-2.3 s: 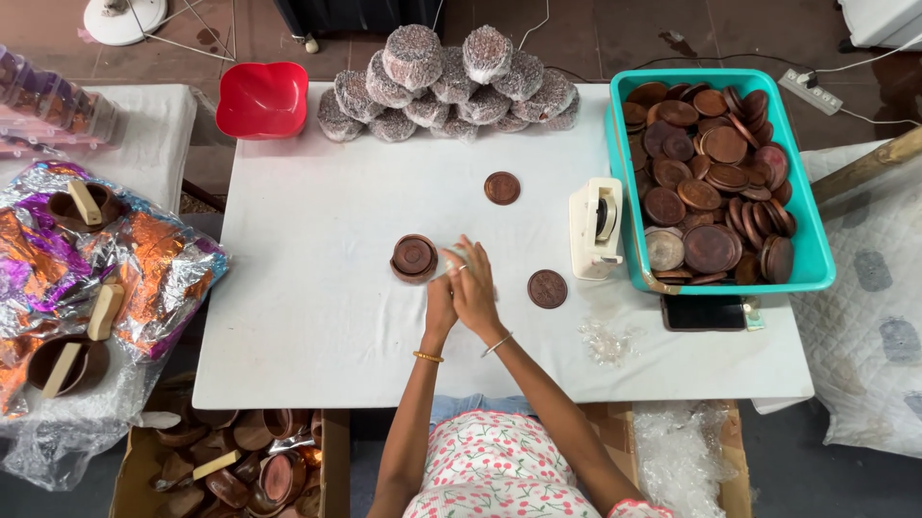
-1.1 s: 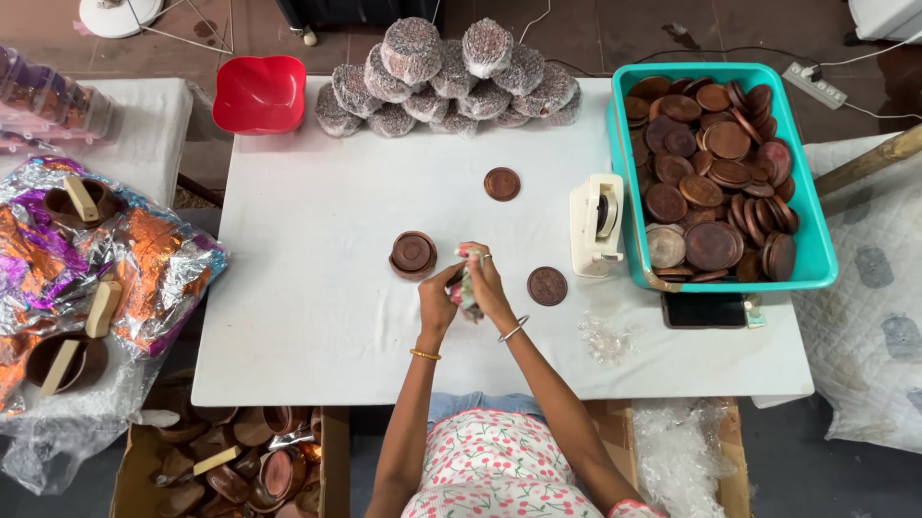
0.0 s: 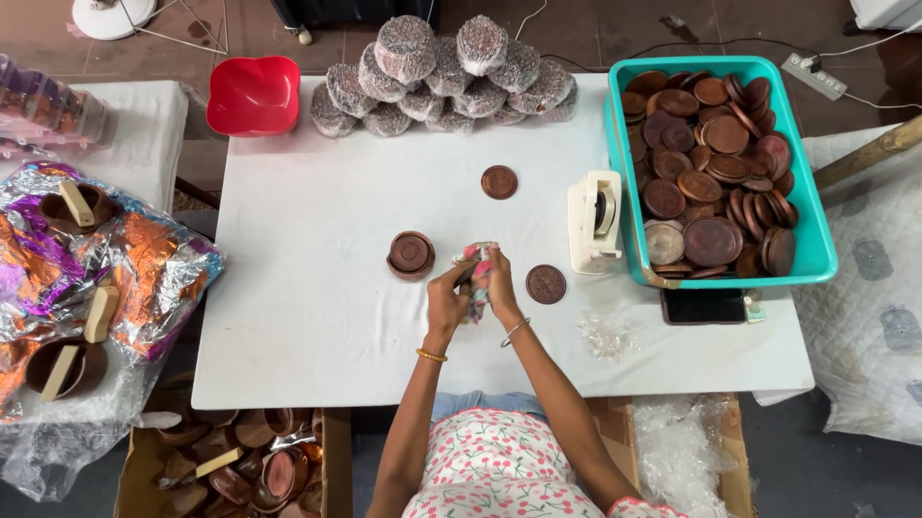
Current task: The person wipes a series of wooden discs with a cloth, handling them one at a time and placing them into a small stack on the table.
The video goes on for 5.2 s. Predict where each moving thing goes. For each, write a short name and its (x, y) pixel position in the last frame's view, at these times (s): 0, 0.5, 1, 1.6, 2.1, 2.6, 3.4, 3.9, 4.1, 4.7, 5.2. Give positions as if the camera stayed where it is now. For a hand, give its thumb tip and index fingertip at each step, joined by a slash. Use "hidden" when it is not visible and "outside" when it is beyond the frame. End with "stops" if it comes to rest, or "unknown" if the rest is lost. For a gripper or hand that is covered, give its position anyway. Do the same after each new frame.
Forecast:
floral wiping cloth: (478, 278) (477, 278) (480, 279) (477, 273) (480, 297) (486, 267) (476, 270) (472, 266) (472, 274) (481, 304) (490, 312)
dark carved wooden disc: (465, 275) hidden hidden hidden (471, 275) (477, 255) (466, 257) (465, 278) (465, 286) (465, 309) (408, 252)
left hand: (464, 286)/(473, 260) (470, 288)/(473, 264) (475, 285)/(481, 262) (473, 282)/(478, 266) (477, 280)/(483, 265) (444, 255)/(481, 245) (431, 256)/(475, 251) (483, 266)/(477, 286) (488, 269)/(477, 297) (474, 281)/(465, 307) (430, 272)/(429, 261)
right hand: (495, 242)/(468, 251) (490, 250)/(473, 255) (496, 253)/(484, 261) (491, 255)/(476, 261) (501, 250)/(481, 267) (493, 256)/(504, 229) (477, 253)/(480, 224) (458, 274)/(463, 261) (472, 269)/(473, 267) (480, 259)/(484, 261) (493, 276)/(503, 279)

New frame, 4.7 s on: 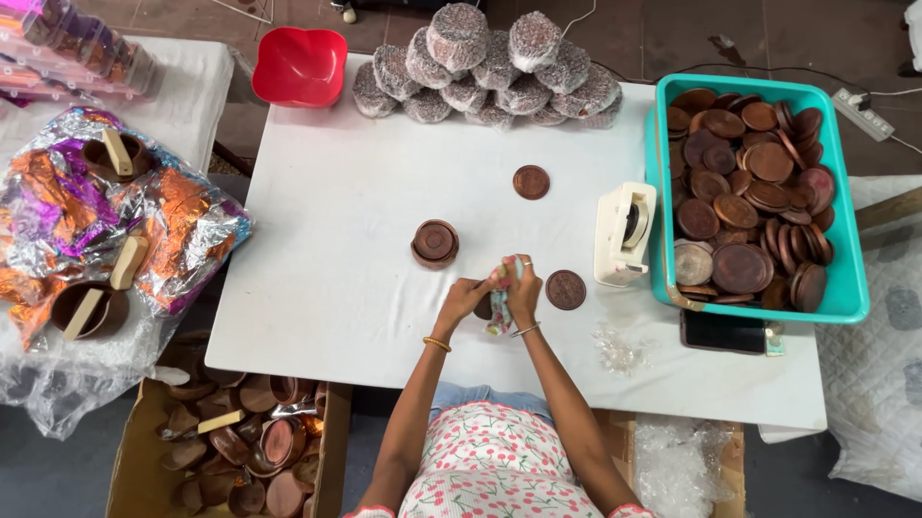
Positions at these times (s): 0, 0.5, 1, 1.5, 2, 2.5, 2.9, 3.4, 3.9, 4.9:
floral wiping cloth: (501, 301) (506, 310) (507, 310) (508, 311) (529, 273) (537, 249) (496, 296) (484, 271) (477, 257) (494, 248)
dark carved wooden disc: (486, 304) (437, 240) (436, 241) stops
reddish-brown wooden disc: (530, 181) (530, 181) (530, 181) (530, 181) (530, 181) (522, 198) (492, 255) (474, 255) (476, 267) (480, 288)
left hand: (496, 277)/(484, 301) (454, 263)/(454, 252) (439, 264)/(441, 249) (441, 268)/(444, 251) (461, 299)/(440, 273) (468, 302)/(445, 274) (481, 280)/(471, 257) (441, 238)/(490, 222) (455, 258)/(487, 249) (453, 263)/(492, 261)
right hand: (507, 256)/(509, 259) (515, 274)/(523, 279) (515, 275)/(519, 280) (516, 277)/(518, 281) (526, 231)/(540, 246) (506, 218)/(527, 194) (482, 270)/(500, 253) (478, 263)/(511, 223) (472, 258)/(467, 242) (494, 242)/(491, 229)

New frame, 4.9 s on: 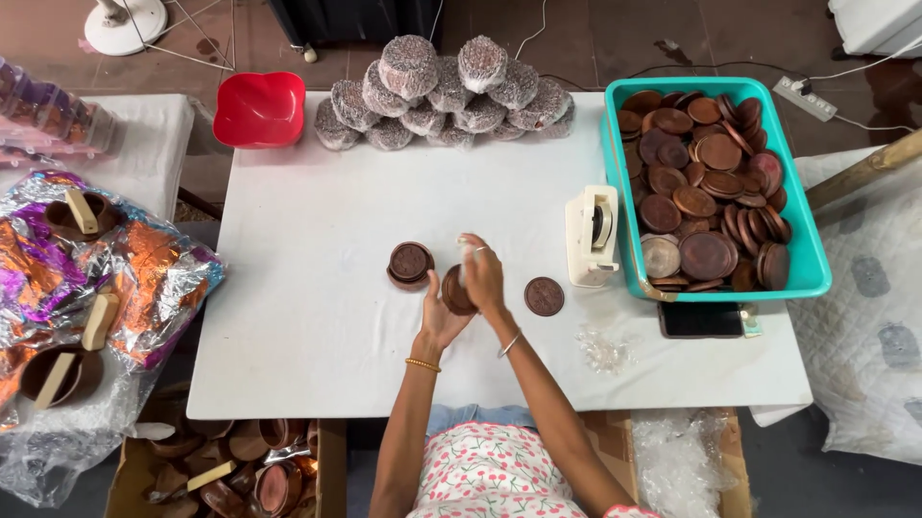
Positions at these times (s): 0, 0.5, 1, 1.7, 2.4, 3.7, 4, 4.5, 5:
floral wiping cloth: (468, 252) (491, 272) (455, 269) (452, 271) (462, 285) (446, 275) (465, 271) (462, 275) (496, 284)
reddish-brown wooden disc: (458, 289) (453, 287) (443, 279) (447, 292) (454, 290) (464, 281) (439, 264) (475, 279) (476, 280)
left hand: (431, 271)/(469, 265) (410, 270)/(461, 265) (402, 276)/(455, 267) (405, 286)/(452, 271) (464, 308)/(464, 287) (430, 282)/(457, 273) (412, 273)/(444, 258) (447, 282)/(464, 277) (482, 299)/(478, 277)
right hand: (467, 246)/(463, 234) (483, 263)/(488, 246) (455, 291)/(452, 261) (455, 290)/(446, 266) (466, 304)/(457, 287) (453, 301)/(440, 284) (465, 283)/(457, 264) (469, 301)/(454, 282) (493, 281)/(498, 256)

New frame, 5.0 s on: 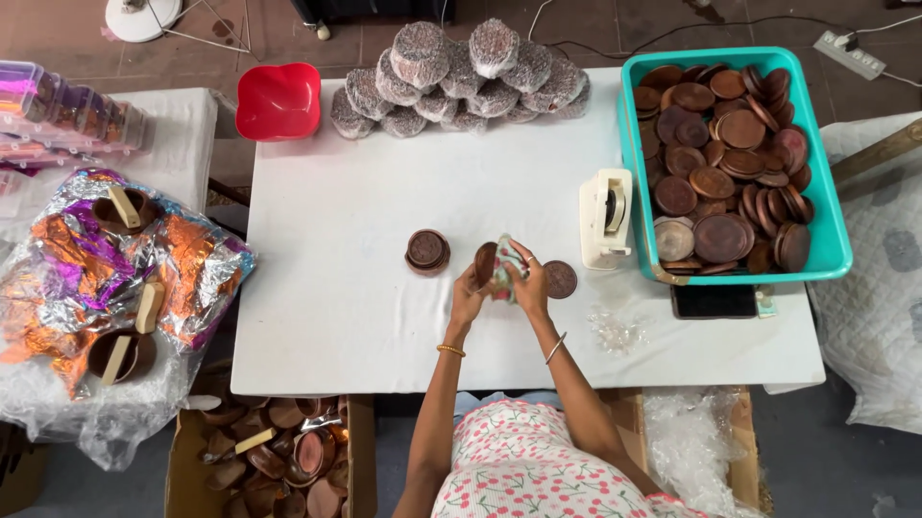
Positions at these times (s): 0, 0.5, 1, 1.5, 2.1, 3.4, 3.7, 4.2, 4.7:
floral wiping cloth: (506, 268) (496, 287) (484, 257) (484, 258) (496, 256) (498, 249) (501, 241) (488, 252) (479, 268)
reddish-brown wooden disc: (486, 263) (473, 256) (465, 255) (474, 268) (483, 260) (481, 255) (490, 263) (480, 265) (491, 250)
left hand: (494, 280)/(490, 258) (486, 272)/(476, 250) (465, 273)/(464, 249) (483, 276)/(483, 257) (487, 271)/(488, 254) (473, 256)/(482, 241) (456, 256)/(490, 242) stops
right hand: (503, 264)/(508, 239) (491, 275)/(497, 253) (494, 277)/(478, 255) (486, 272)/(482, 246) (499, 250)/(488, 227) (498, 272)/(501, 240) (505, 257)/(495, 234) (484, 258)/(486, 239) (483, 275)/(470, 253)

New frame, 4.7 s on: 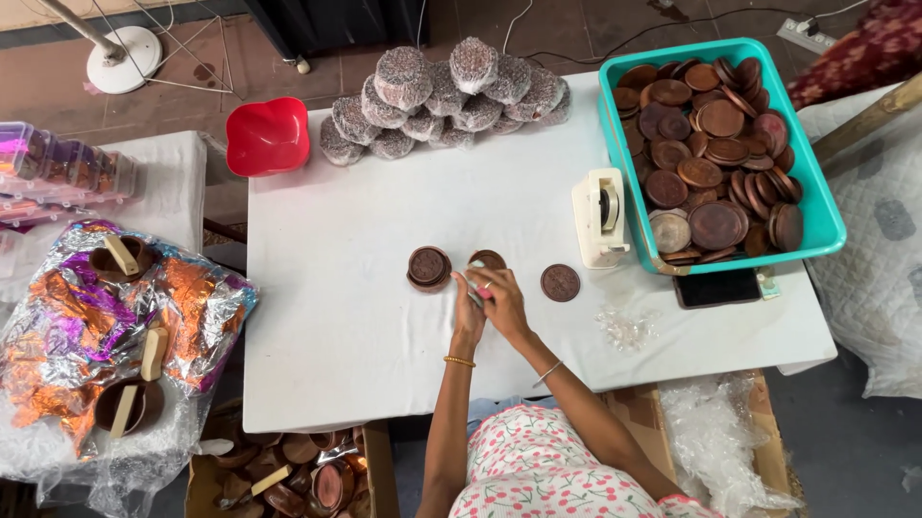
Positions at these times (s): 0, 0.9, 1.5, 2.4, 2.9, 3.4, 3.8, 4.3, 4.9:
floral wiping cloth: (477, 285) (500, 265) (485, 267) (474, 265) (501, 258) (503, 248) (499, 251) (470, 284) (479, 259)
reddish-brown wooden disc: (487, 266) (490, 275) (481, 254) (474, 248) (491, 264) (484, 266) (481, 266) (474, 259) (468, 278)
left hand: (452, 276)/(481, 263) (472, 271)/(488, 258) (482, 276)/(482, 254) (477, 284)/(472, 250) (462, 277)/(486, 255) (453, 278)/(478, 254) (451, 280)/(475, 256) (446, 278)/(467, 258) (478, 281)/(476, 266)
right hand: (482, 291)/(466, 271) (503, 268)/(503, 262) (484, 283)/(489, 251) (479, 291)/(474, 257) (514, 272)/(500, 251) (504, 261)/(496, 236) (505, 267)/(492, 243) (481, 293)/(463, 272) (488, 271)/(478, 257)

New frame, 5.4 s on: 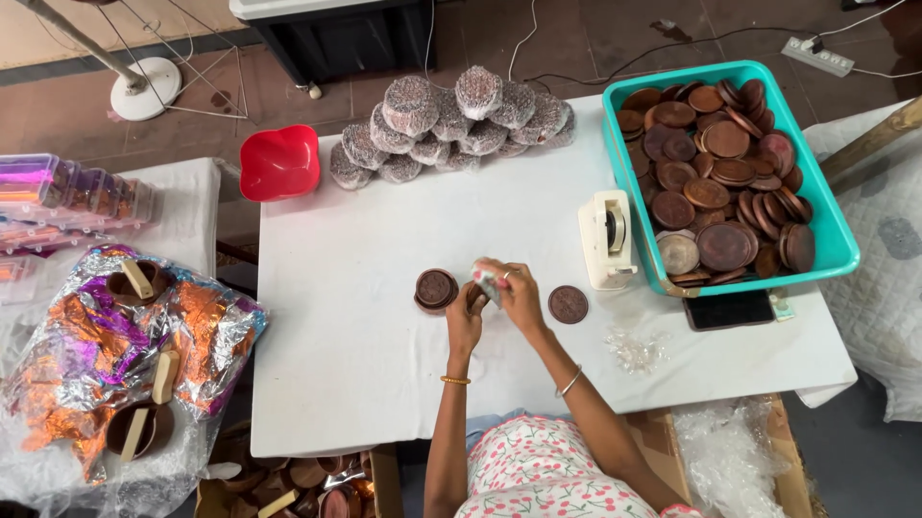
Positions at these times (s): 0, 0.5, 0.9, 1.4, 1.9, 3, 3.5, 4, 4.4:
floral wiping cloth: (487, 282) (498, 293) (517, 287) (492, 277) (502, 274) (503, 280) (488, 286) (509, 280) (498, 283)
right hand: (495, 283)/(479, 262) (489, 279)/(485, 258) (513, 275)/(519, 257) (495, 286)/(485, 271) (506, 281)/(496, 262) (509, 290)/(494, 272) (492, 294)/(477, 278) (507, 280)/(502, 268) (502, 286)/(491, 272)

